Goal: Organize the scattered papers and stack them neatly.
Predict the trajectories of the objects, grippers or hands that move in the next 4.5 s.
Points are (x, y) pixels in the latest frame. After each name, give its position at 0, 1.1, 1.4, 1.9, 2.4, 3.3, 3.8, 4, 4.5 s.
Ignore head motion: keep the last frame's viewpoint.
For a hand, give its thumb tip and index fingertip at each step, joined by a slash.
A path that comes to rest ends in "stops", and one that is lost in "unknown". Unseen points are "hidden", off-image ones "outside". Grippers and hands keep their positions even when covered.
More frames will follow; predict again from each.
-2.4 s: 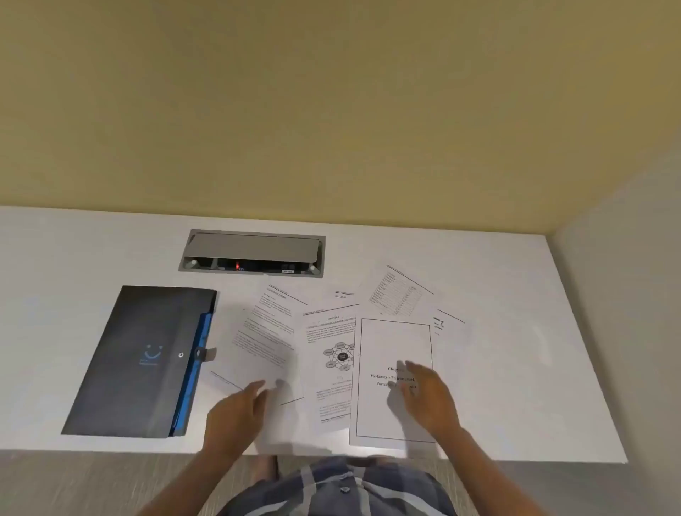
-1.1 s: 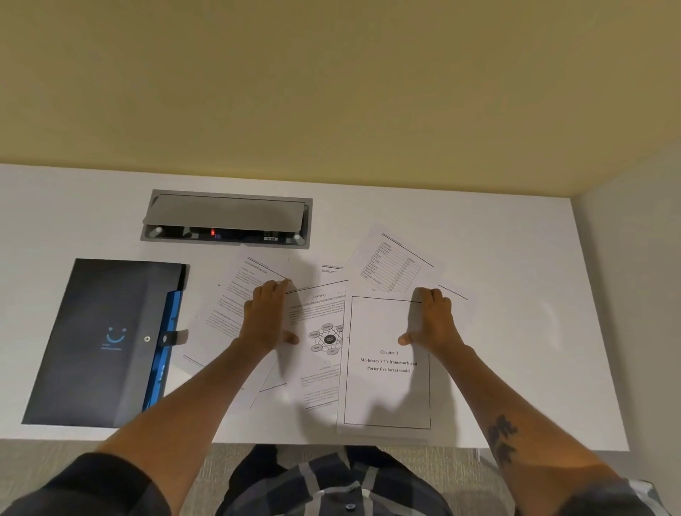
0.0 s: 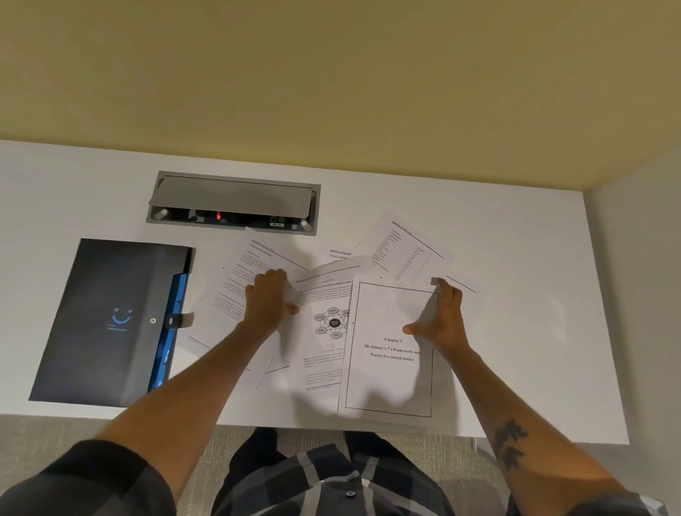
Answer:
paper stack with bordered chapter title page: (389, 349) (331, 361) (328, 362) (327, 374) (279, 383) (284, 363) (286, 360) (290, 361) (304, 376)
sheet with printed table: (400, 259) (400, 259) (400, 259) (400, 259) (400, 259) (391, 269) (388, 283) (376, 305) (382, 390)
left hand: (300, 307)/(285, 287) (274, 312)/(287, 308) (293, 325)/(290, 322) (284, 346)/(286, 321) (225, 337)/(225, 329) (224, 322)/(226, 319) (227, 317)/(229, 314) (233, 314)/(236, 307) (256, 322)/(262, 328)
right hand: (403, 336)/(435, 286) (353, 326)/(359, 319) (350, 329)/(365, 330) (349, 367)/(363, 337) (332, 366)/(327, 367) (408, 283)/(451, 257) (413, 281)/(418, 286) (404, 292)/(404, 288) (361, 334)/(353, 328)

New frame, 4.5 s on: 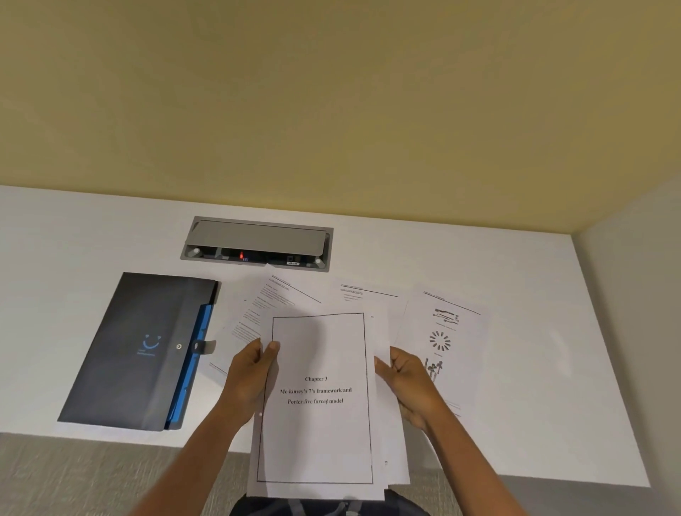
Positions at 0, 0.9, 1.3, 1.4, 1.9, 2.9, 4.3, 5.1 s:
paper stack with bordered chapter title page: (317, 398) (327, 402) (329, 394) (328, 387) (323, 393) (323, 410) (293, 398) (306, 414)
sheet with sunburst and black drawings: (438, 353) (445, 350) (447, 352) (445, 356) (415, 374) hidden hidden hidden
text sheet with short list and paragraphs: (362, 296) (362, 296) (362, 296) (362, 296) (362, 296) (362, 296) (389, 375) (366, 424)
left hand: (274, 345)/(280, 352) (278, 355)/(281, 361) (277, 345)/(282, 350) (277, 343)/(281, 345) (277, 342)/(282, 343) (278, 361)/(272, 357) (240, 356)/(239, 348) (253, 364)/(256, 371)
right hand: (371, 357)/(363, 352) (449, 354)/(486, 306) (452, 358)/(489, 326) (455, 360)/(484, 341) (442, 368)/(442, 358) (362, 365)/(350, 378) (423, 367)/(420, 370) (352, 391)/(341, 385)

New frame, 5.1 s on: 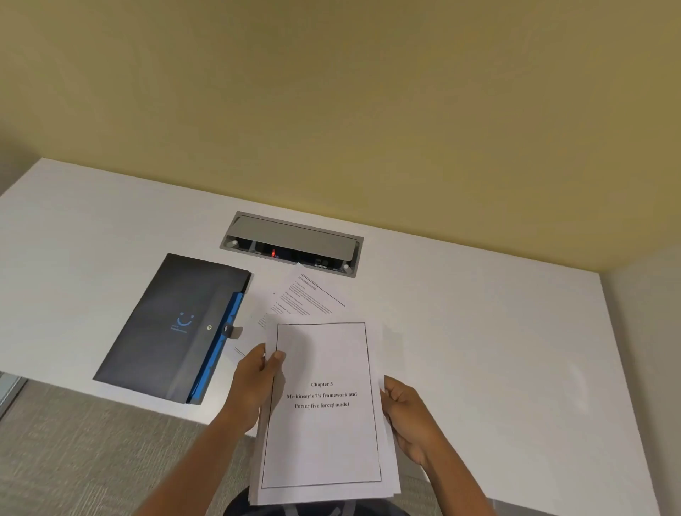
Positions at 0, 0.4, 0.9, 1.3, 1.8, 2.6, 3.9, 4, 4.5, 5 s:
paper stack with bordered chapter title page: (323, 405) (314, 411) (293, 390) (269, 377) (260, 366) (284, 365) (307, 392) (308, 395) (302, 397) (288, 384)
text sheet with dense paragraphs: (298, 303) (298, 303) (298, 303) (307, 296) (306, 296) (344, 313) (371, 408) (368, 417) hidden hidden
left hand: (279, 350)/(281, 358) (273, 364)/(263, 352) (255, 363)/(246, 349) (229, 355)/(224, 339) (222, 345)/(216, 329) (247, 336)/(245, 318) (275, 353)/(272, 344) (274, 356)/(273, 350) (271, 362)/(266, 352) (250, 356)/(247, 345)
right hand: (369, 391)/(358, 383) (350, 397)/(339, 384) (335, 330)/(327, 340) (309, 330)/(350, 290) (311, 334)/(346, 294) (379, 320)/(382, 309) (364, 356)/(353, 348) (354, 358)/(344, 350) (351, 324)/(342, 344) (370, 328)/(381, 274)

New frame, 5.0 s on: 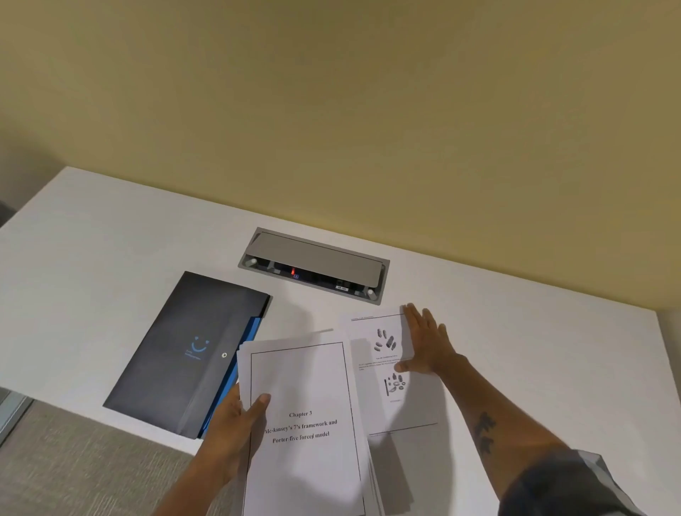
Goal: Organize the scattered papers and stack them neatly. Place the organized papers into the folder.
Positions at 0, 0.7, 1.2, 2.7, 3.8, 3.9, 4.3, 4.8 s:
black and blue document folder: (189, 353) (189, 353) (189, 353) (189, 353) (189, 348) (188, 348) (191, 343) (258, 359)
paper stack with bordered chapter title page: (305, 429) (321, 424) (338, 440) (378, 393) (386, 443) (385, 442) (379, 426) (364, 418)
sheet with two dark petal-like graphics: (389, 369) (399, 416) hidden hidden hidden hidden hidden hidden
left hand: (266, 396)/(263, 381) (285, 386)/(283, 371) (305, 396)/(300, 384) (338, 398)/(330, 378) (214, 416)/(200, 380) (209, 409)/(201, 377) (201, 408)/(206, 362) (259, 406)/(262, 361)
right hand: (396, 366)/(409, 305) (418, 395)/(412, 385) (382, 413)/(373, 404) (400, 420)/(412, 401) (416, 461)/(419, 455) (419, 462)/(420, 457) (412, 445)/(414, 439) (406, 406)/(401, 405)

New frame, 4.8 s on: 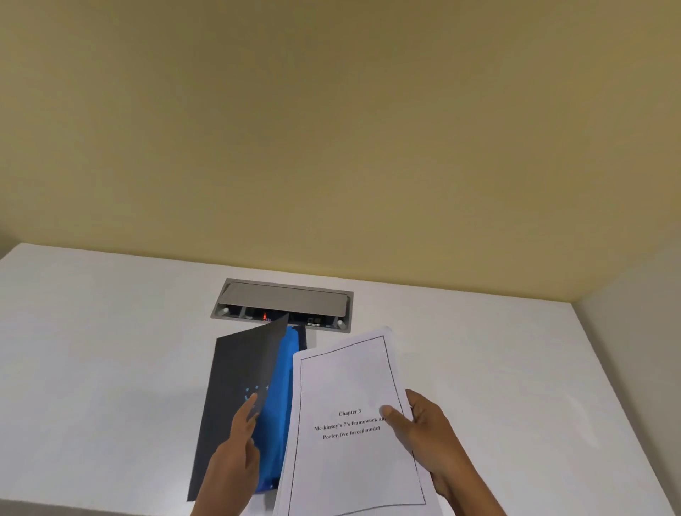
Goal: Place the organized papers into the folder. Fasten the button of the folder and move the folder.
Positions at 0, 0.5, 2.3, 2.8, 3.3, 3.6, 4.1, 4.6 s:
black and blue document folder: (243, 399) (275, 408) hidden hidden (274, 420) stops
paper stack with bordered chapter title page: (351, 426) (352, 418) (317, 424) (309, 428) (306, 426) hidden hidden hidden
left hand: (250, 442)/(249, 396) (294, 447)/(284, 406) unknown
right hand: (385, 406)/(381, 406) (379, 389)/(385, 395) (322, 394)/(327, 398) (307, 414)/(311, 414) (304, 417)/(309, 428) (335, 437)/(334, 447) (354, 426)/(346, 422) (320, 413)/(321, 412)

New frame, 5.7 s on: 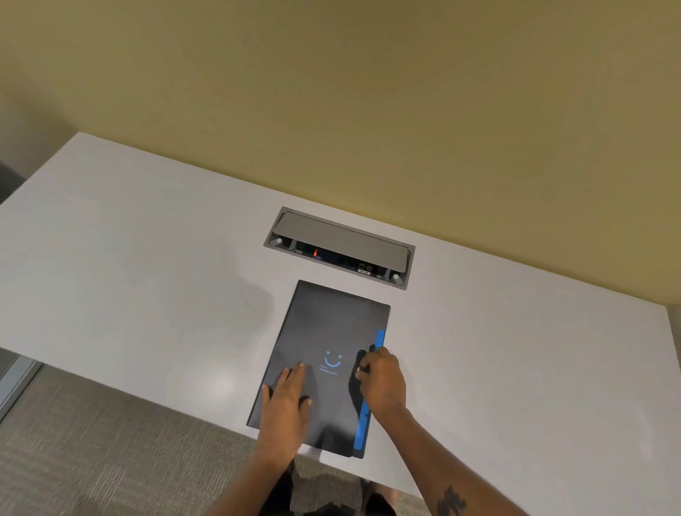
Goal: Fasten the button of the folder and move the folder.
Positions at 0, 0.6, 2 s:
black and blue document folder: (322, 366) (330, 371) (457, 303)
left hand: (309, 399)/(302, 363) (279, 396)/(279, 372) (424, 322)/(407, 307)
right hand: (363, 368)/(367, 358) (362, 408)/(376, 398) (485, 338)/(501, 325)

